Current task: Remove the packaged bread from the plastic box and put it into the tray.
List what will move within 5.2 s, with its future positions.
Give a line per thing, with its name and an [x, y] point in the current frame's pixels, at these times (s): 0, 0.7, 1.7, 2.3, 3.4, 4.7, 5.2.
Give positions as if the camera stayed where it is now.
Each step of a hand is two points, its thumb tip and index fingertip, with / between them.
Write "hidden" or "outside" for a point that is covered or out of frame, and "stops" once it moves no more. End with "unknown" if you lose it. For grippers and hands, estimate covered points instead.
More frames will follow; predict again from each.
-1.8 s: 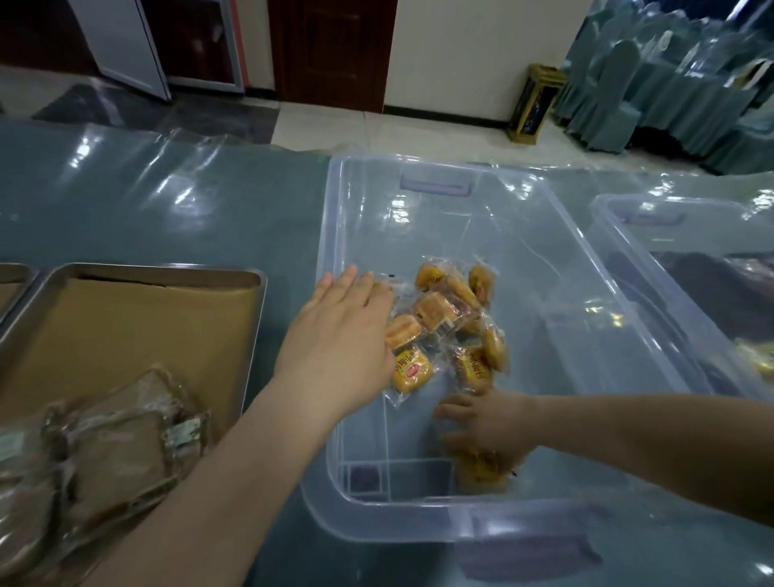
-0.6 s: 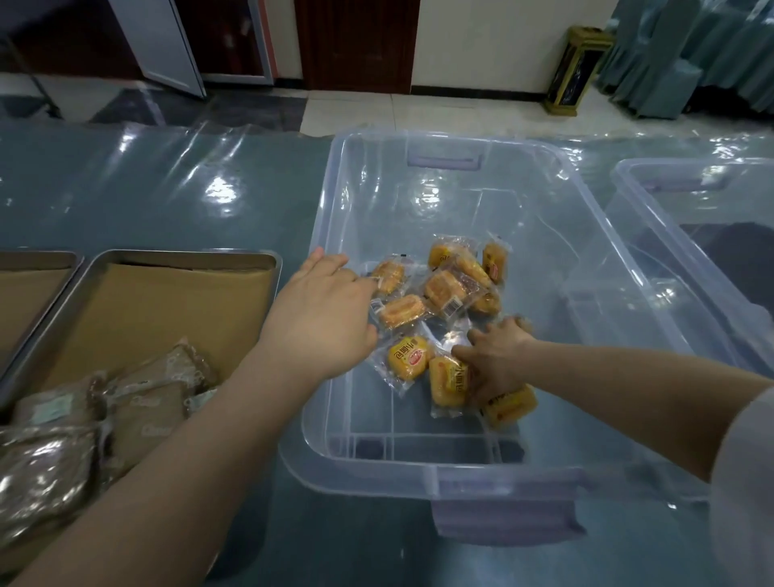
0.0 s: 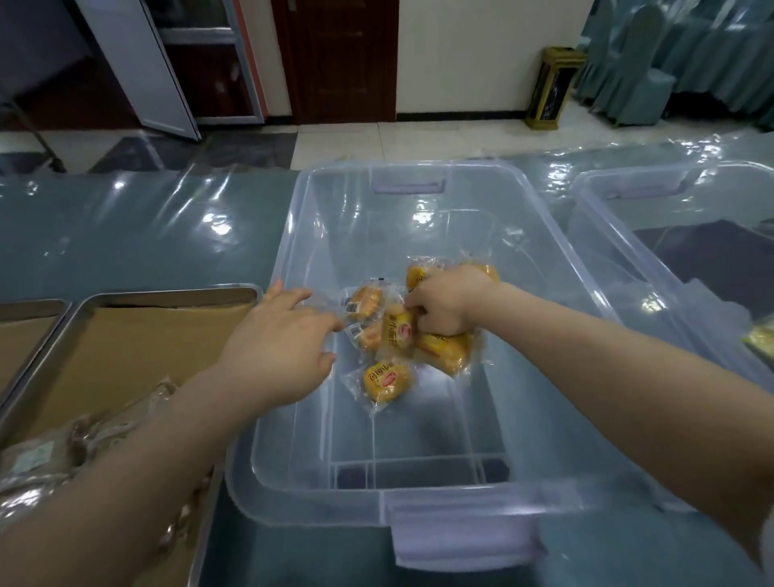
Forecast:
bunch of wrapped golden buns: [433, 333] [474, 327] [434, 256] outside outside outside outside
bunch of wrapped golden buns: [381, 363] [389, 359] [373, 258] outside outside outside hidden
left hand: [338, 343]/[347, 313] [399, 393]/[411, 322] [365, 279]/[380, 225] outside outside outside outside
right hand: [415, 318]/[417, 317] [452, 312]/[452, 303] [430, 229]/[429, 231] outside outside outside outside

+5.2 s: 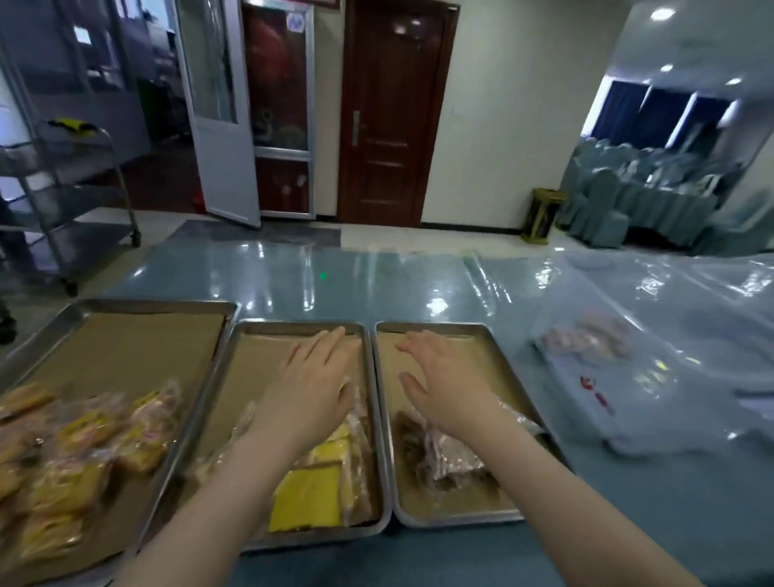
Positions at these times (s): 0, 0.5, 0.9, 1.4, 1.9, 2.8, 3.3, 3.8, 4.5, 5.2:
bunch of wrapped golden buns: [617, 330] [617, 330] [617, 330] [617, 330] [601, 342] [631, 328] [601, 338] [609, 321] [633, 259] [310, 441]
bunch of wrapped golden buns: hidden hidden [614, 321] [614, 321] [614, 321] [598, 349] [565, 349] [575, 335] [622, 262] [182, 545]
left hand: [353, 377]/[357, 332] [493, 294]/[494, 262] [544, 278]/[546, 250] [614, 306]/[604, 269] [607, 310]/[598, 280] [607, 340]/[581, 317] [600, 364]/[576, 343] [599, 343]/[591, 336] [636, 288]/[636, 276] [255, 561]/[229, 536]
right hand: [401, 372]/[396, 342] [564, 298]/[557, 278] [662, 300]/[653, 287] [616, 336]/[593, 304] [615, 351]/[589, 332] [635, 334]/[620, 319] [611, 345]/[594, 329] [621, 326]/[605, 314] [640, 284]/[638, 251] [324, 499]/[302, 448]

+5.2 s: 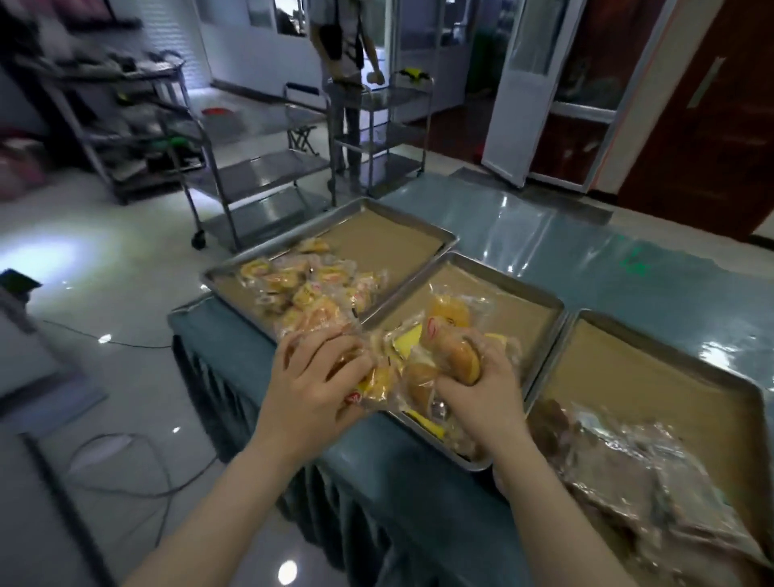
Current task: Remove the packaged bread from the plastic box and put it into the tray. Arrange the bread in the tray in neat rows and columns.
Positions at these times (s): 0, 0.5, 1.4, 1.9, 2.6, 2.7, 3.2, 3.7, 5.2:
bunch of wrapped golden buns: [450, 345] [333, 291] [348, 308] [334, 285] [339, 274] stops
bunch of wrapped golden buns: [342, 349] [227, 293] [287, 283] [284, 276] [277, 284] stops
wrapped yellow bread slice: hidden [423, 344] [423, 344] [423, 344] [423, 344] [423, 344] [432, 321] [465, 295] [464, 280]
wrapped yellow bread slice: hidden [481, 339] [481, 339] [481, 339] [481, 339] [481, 339] [481, 339] [481, 339] [526, 281]
left hand: [371, 385]/[366, 360] [247, 302]/[243, 294] [292, 298]/[301, 258] [287, 267]/[300, 248] [354, 276]/[369, 255] [371, 288]/[386, 269] [409, 320]/[411, 315] [423, 311]/[426, 283] [414, 344]/[406, 332]
right hand: [434, 384]/[436, 335] [308, 301]/[332, 286] [293, 302]/[340, 284] [313, 255]/[335, 253] [430, 315]/[429, 305] [448, 334]/[455, 327] [449, 315]/[451, 303] [461, 305]/[477, 279] [525, 295]/[530, 288]

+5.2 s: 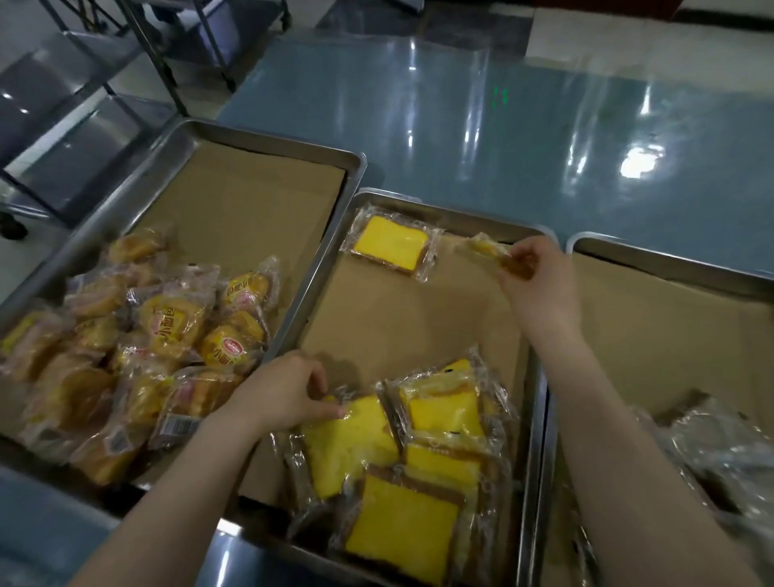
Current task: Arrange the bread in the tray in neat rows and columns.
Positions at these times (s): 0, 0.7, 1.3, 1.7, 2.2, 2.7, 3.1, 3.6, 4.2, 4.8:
wrapped yellow bread slice: [498, 253] [484, 265] stops
wrapped yellow bread slice: [348, 442] [352, 326] [364, 309] [370, 298] stops
wrapped yellow bread slice: [314, 453] [314, 453] [314, 453] [314, 453] [318, 448] [334, 413] [341, 379] [342, 375] [344, 375] [337, 378]
wrapped yellow bread slice: [444, 410] [444, 410] [444, 410] [444, 410] [439, 406] [433, 402] [444, 391] [466, 320] stops
wrapped yellow bread slice: [403, 526] [403, 526] [403, 526] [403, 526] [403, 526] [403, 526] [403, 526] [403, 526] [403, 526] [386, 516]
left hand: [345, 412]/[327, 389] [330, 276]/[359, 265] [402, 320]/[396, 279] [409, 304]/[398, 263] [317, 388]/[337, 373] [343, 449]/[324, 380] [356, 401]/[325, 348] [359, 398]/[325, 347] [360, 396]/[337, 345] [367, 493]/[341, 490]
right hand: [497, 266]/[503, 257] [436, 296]/[459, 253] [444, 287]/[457, 248] [456, 286]/[464, 246] [472, 364]/[463, 349] [441, 416]/[444, 422] [422, 398]/[423, 376] [428, 349]/[444, 297] [462, 384]/[471, 367] [454, 454]/[451, 458]

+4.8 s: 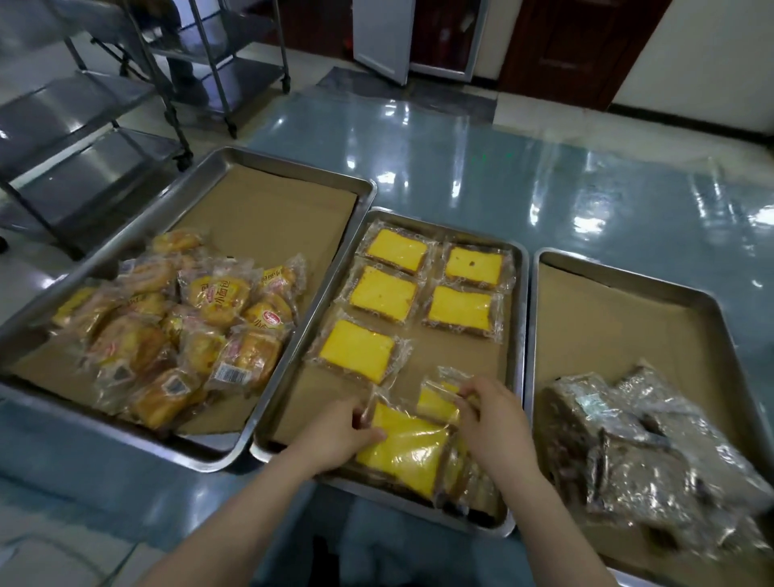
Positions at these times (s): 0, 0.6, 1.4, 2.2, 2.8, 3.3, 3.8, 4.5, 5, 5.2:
wrapped yellow bread slice: [444, 402] [462, 402] [457, 375] [459, 374] [460, 366] [461, 375] stops
wrapped yellow bread slice: [404, 448] [347, 431] [343, 430] [344, 427] [344, 429] [341, 428] [334, 426] stops
wrapped yellow bread slice: [460, 470] [438, 443] [432, 415] [436, 445] stops
wrapped brown bread slice: [645, 482] [645, 482] [645, 482] [645, 482] [645, 482] [645, 482] [645, 482] [645, 482] [657, 424] [656, 396]
left hand: [386, 433]/[365, 430] [327, 410]/[347, 351] [376, 423]/[369, 368] [377, 422]/[370, 368] [377, 423]/[370, 369] [381, 424]/[380, 362] [378, 425]/[373, 363] [415, 424]/[420, 368] [535, 407]/[542, 363] [598, 418]/[598, 373]
right hand: [457, 397]/[456, 397] [467, 475]/[475, 447] [424, 374]/[445, 378] [445, 390]/[439, 349] [416, 383]/[430, 339] [416, 393]/[435, 349] [407, 419]/[428, 369] [506, 460]/[520, 425] [641, 458]/[646, 391] [662, 413]/[645, 374]

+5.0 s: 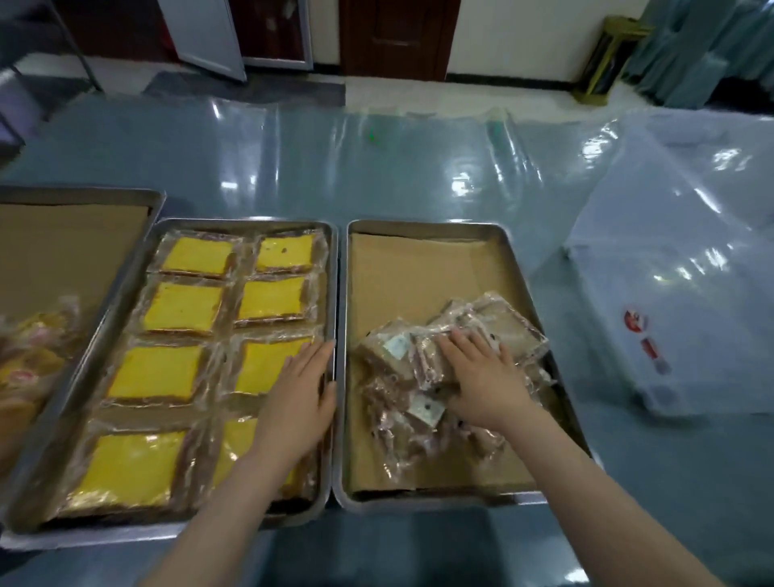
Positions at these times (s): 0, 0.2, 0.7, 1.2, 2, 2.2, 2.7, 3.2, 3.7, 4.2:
wrapped brown bread slice: [450, 355] [449, 330] [471, 276] [473, 260] [470, 265] [471, 266] [468, 255] stops
wrapped brown bread slice: [394, 349] [399, 349] [391, 305] [401, 277] [377, 270] [387, 269] [388, 255] stops
wrapped brown bread slice: hidden hidden [440, 336] [440, 336] [440, 336] [440, 336] [440, 336] [442, 336] [407, 311] [393, 303]
wrapped brown bread slice: hidden hidden [496, 335] [496, 335] [496, 335] [496, 335] [496, 335] [489, 323] [489, 317] [481, 291]
left hand: [333, 377]/[332, 333] [395, 368]/[389, 326] [426, 349]/[400, 292] [394, 284]/[401, 270] [363, 267]/[363, 271] [381, 280]/[356, 274] [428, 289]/[416, 261] [431, 325]/[412, 310] [381, 310]/[388, 276] [420, 316]/[405, 279]
right hand: [445, 390]/[439, 328] [457, 343]/[440, 312] [483, 285]/[464, 273] [468, 284]/[461, 257] [472, 283]/[461, 264] [471, 282]/[461, 264] [457, 283]/[447, 264] [483, 300]/[479, 296] [493, 340]/[462, 320] [453, 328]/[459, 284]

